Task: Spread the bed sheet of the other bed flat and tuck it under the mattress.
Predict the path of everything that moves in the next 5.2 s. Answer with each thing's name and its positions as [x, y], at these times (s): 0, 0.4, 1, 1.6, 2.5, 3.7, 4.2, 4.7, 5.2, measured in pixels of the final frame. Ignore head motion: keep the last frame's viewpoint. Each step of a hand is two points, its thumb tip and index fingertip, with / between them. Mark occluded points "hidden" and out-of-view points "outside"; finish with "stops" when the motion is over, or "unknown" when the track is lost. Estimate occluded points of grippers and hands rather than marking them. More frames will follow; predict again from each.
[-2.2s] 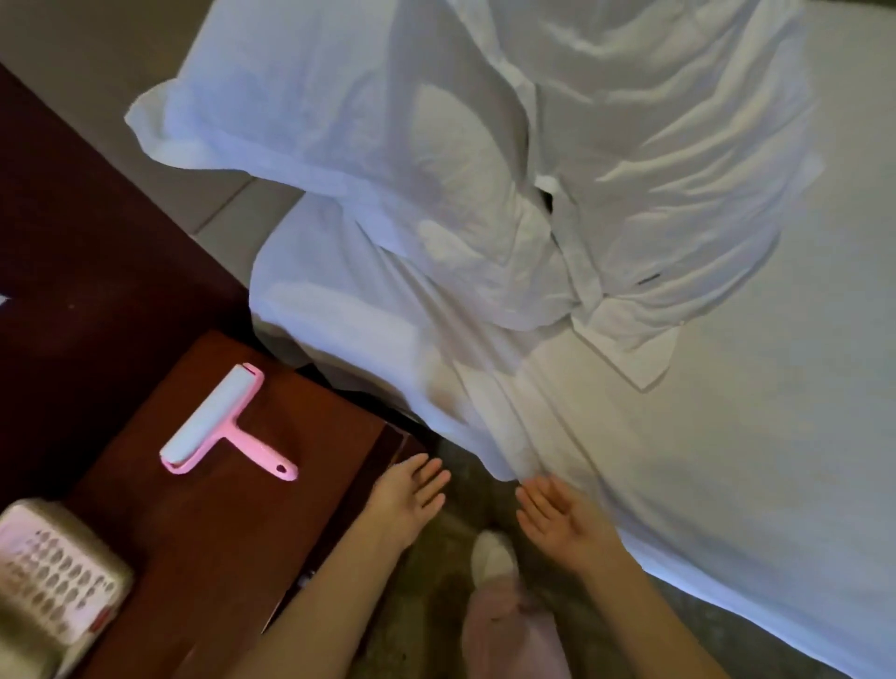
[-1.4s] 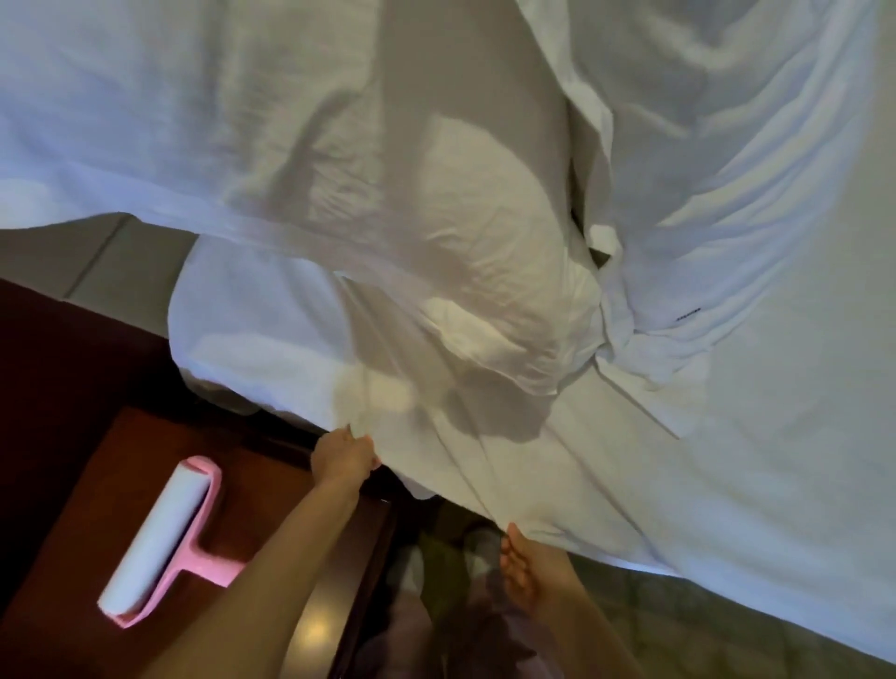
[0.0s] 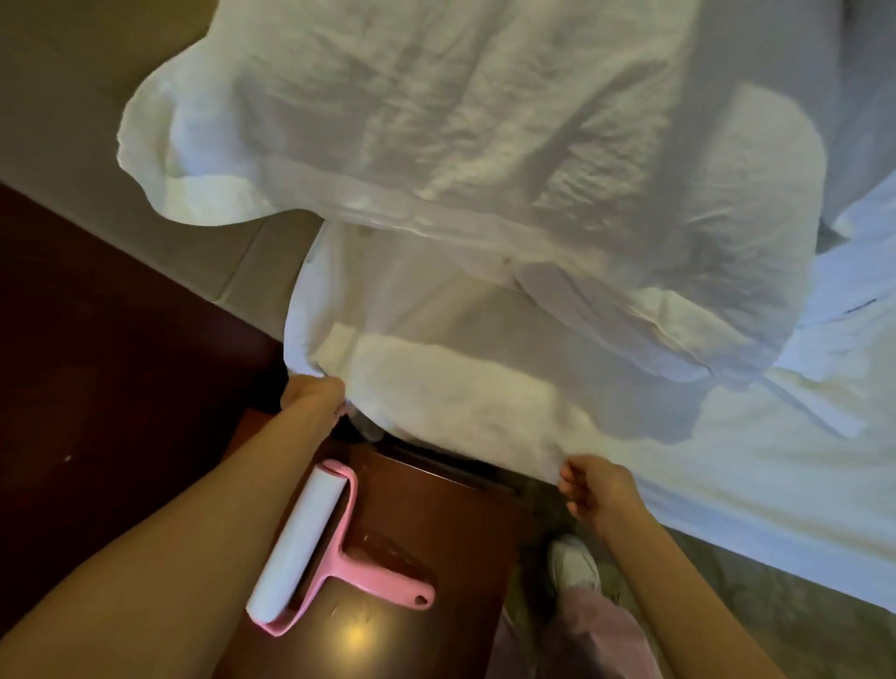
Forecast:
white bed sheet: [574, 399] [562, 397] [724, 437] outside outside outside outside outside outside
left hand: [331, 390]/[331, 395] [322, 350]/[318, 362] [317, 339]/[289, 335] [828, 509]/[811, 504] outside unknown
right hand: [569, 462]/[565, 465] [560, 459]/[555, 464] [615, 457]/[613, 462] outside/[887, 546] outside outside outside outside outside

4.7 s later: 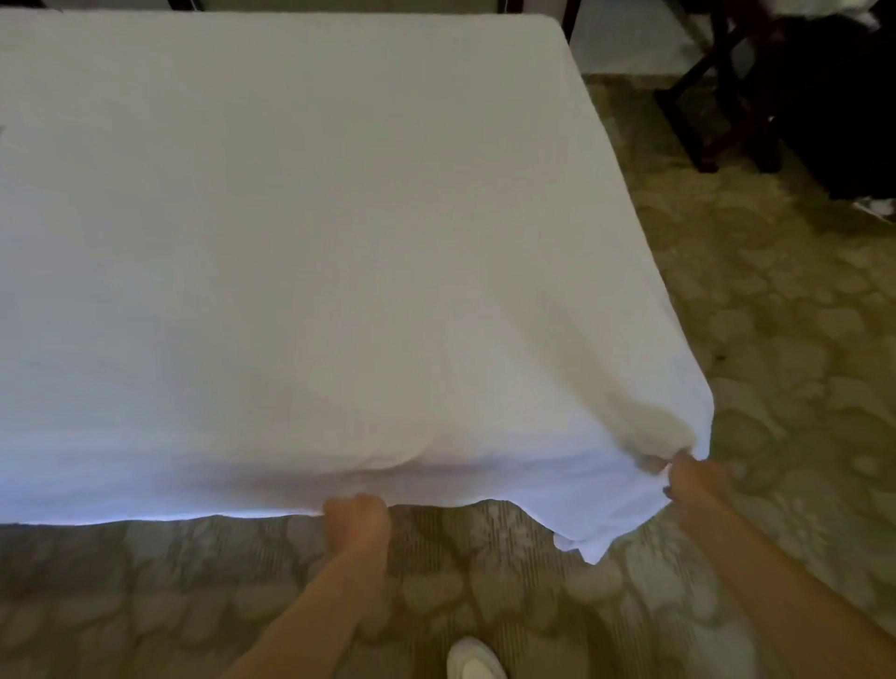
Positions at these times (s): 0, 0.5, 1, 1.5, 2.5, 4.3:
left hand: [361, 505]/[362, 511] [431, 479]/[440, 450] [281, 593]/[291, 599] outside outside unknown
right hand: [684, 449]/[664, 487] [599, 445]/[610, 404] [354, 517]/[351, 515] [36, 612]/[69, 575] outside unknown

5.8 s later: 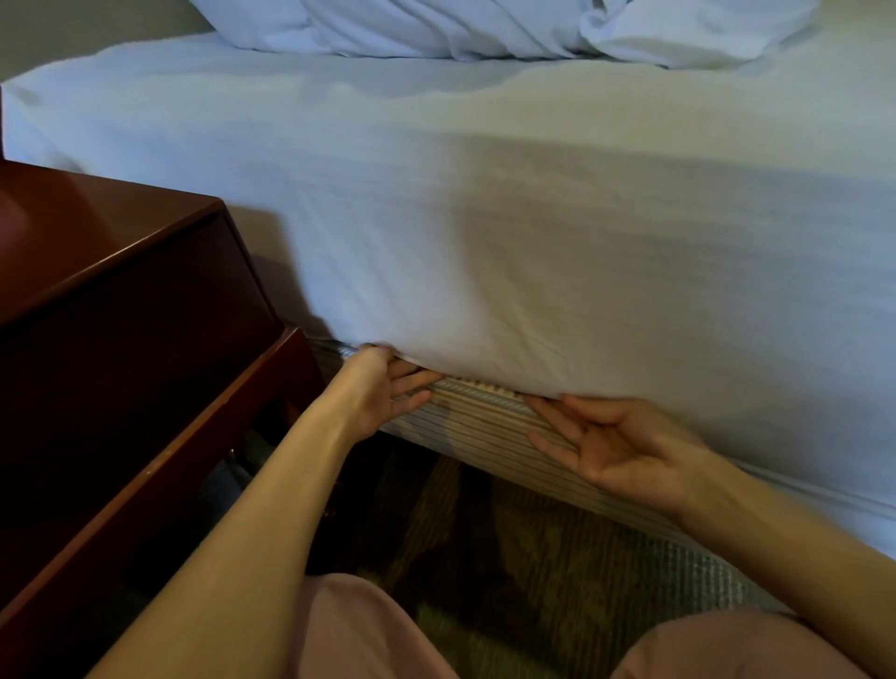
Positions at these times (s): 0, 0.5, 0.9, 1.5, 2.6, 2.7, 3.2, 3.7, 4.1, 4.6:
white bed sheet: [518, 231] [540, 230] [599, 237] [738, 255] [733, 259] [743, 263] [801, 264] outside outside outside
left hand: [402, 347]/[431, 339] [419, 360]/[419, 362] [614, 437]/[630, 433] [720, 465]/[745, 443] [895, 448]/[852, 406] [894, 447]/[854, 400] [802, 481]/[819, 469] [875, 514]/[895, 495] outside outside
right hand: [579, 428]/[540, 374] [561, 402]/[552, 406] [663, 451]/[632, 440] outside outside outside outside outside outside outside

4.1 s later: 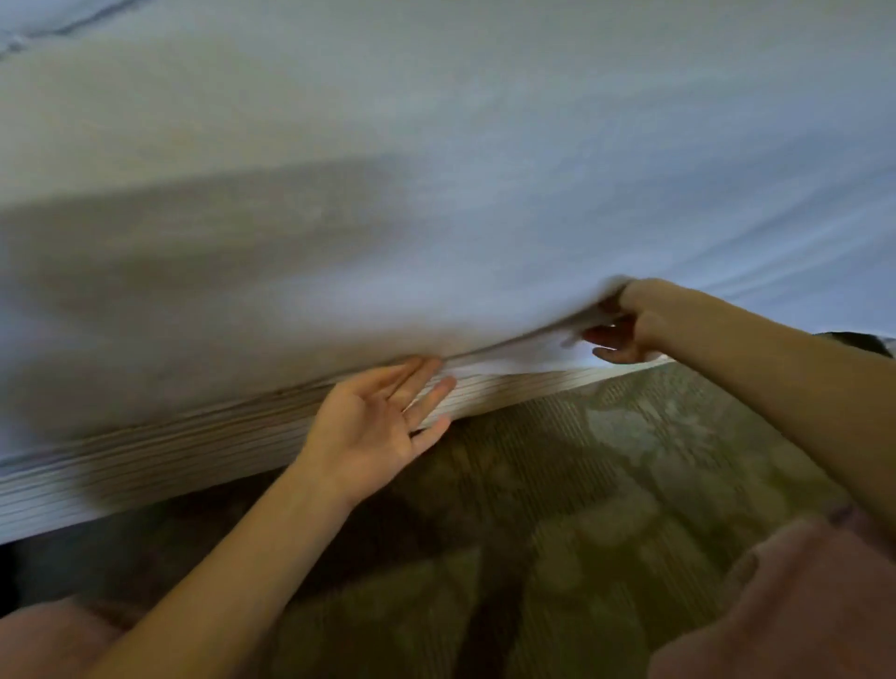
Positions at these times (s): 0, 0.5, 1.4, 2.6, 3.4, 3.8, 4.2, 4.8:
white bed sheet: [441, 196] [530, 172] [542, 191] [528, 201] [630, 172] [730, 156] [788, 131] [856, 123]
left hand: [412, 376]/[439, 357] [511, 318]/[509, 313] [518, 323]/[520, 312] [580, 290]/[594, 308] [673, 310]/[688, 301] [700, 306]/[711, 294] [762, 294]/[781, 283] [799, 281]/[827, 271]
right hand: [610, 320]/[598, 317] [620, 321]/[611, 321] [722, 286]/[666, 287] [655, 230]/[576, 248] [777, 295]/[783, 299] [822, 267]/[823, 265] [836, 256]/[849, 268] [846, 254]/[874, 268]

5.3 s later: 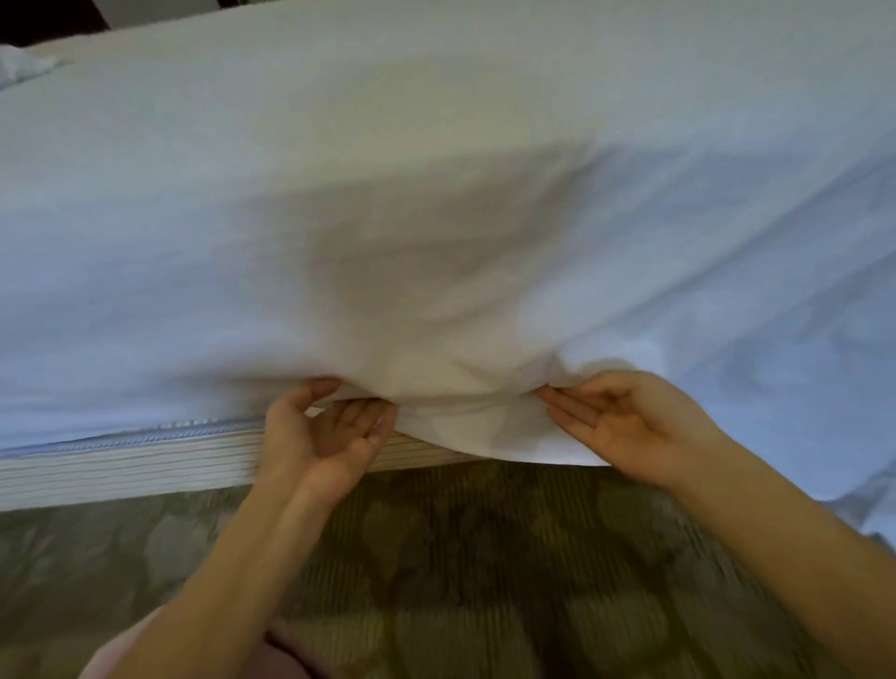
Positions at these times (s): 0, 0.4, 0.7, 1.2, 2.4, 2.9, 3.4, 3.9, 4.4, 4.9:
white bed sheet: [462, 231] [417, 248] [418, 237] [438, 249] [410, 240] [400, 233] [449, 223] [513, 220] [659, 182] [777, 164]
left hand: [349, 380]/[370, 370] [327, 379]/[365, 360] [322, 342]/[387, 317] [331, 335]/[389, 296] [387, 391]/[395, 385] [367, 407]/[372, 403] [521, 387]/[541, 379] [617, 378]/[644, 370] [686, 367]/[711, 357] [704, 369]/[703, 351]
right hand: [572, 400]/[578, 378] [551, 368]/[559, 351] [532, 327]/[515, 310] [541, 298]/[509, 287] [553, 374]/[546, 384] [567, 376]/[563, 379] [581, 419]/[571, 410] [807, 386]/[806, 395] [867, 352]/[860, 365] [864, 324]/[886, 343]

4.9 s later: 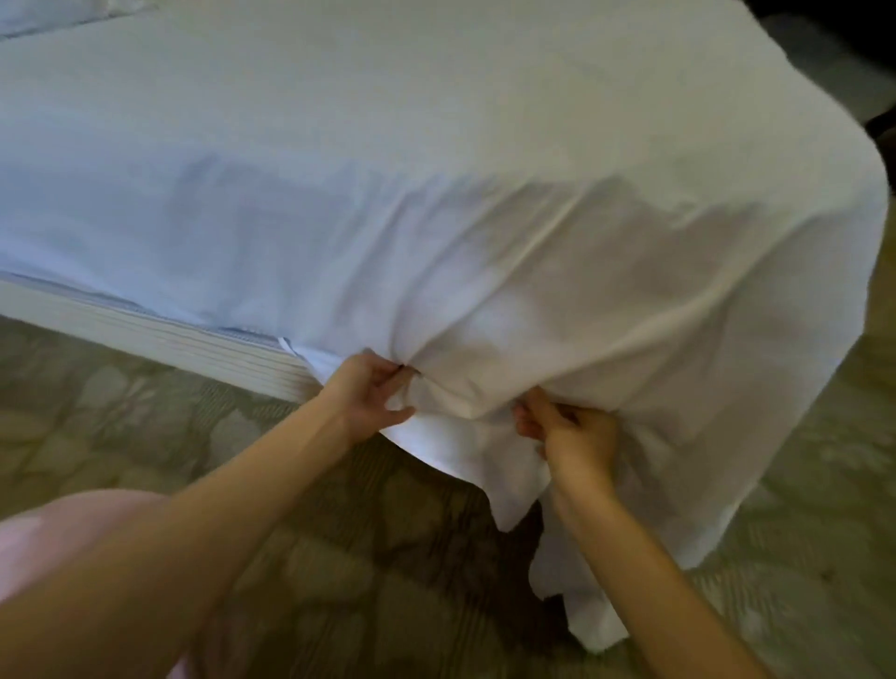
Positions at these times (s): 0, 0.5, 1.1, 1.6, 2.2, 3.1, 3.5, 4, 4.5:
white bed sheet: [490, 217] [490, 222] [449, 209] [449, 201] [451, 202] [486, 210] [472, 206] [483, 201] [494, 206]
left hand: [401, 378]/[388, 358] [403, 385]/[392, 364] [389, 387]/[395, 358] [384, 370]/[402, 350] [388, 373]/[400, 355] [405, 308]/[462, 282] [404, 313]/[453, 285] [402, 314]/[449, 286] [410, 313]/[451, 287]
right hand: [528, 386]/[525, 405] [554, 401]/[540, 428] [578, 410]/[570, 429] [586, 412]/[579, 429] [587, 406]/[597, 397] [608, 408]/[612, 380] [604, 477]/[631, 495] [850, 468]/[821, 442] [770, 399]/[765, 377]

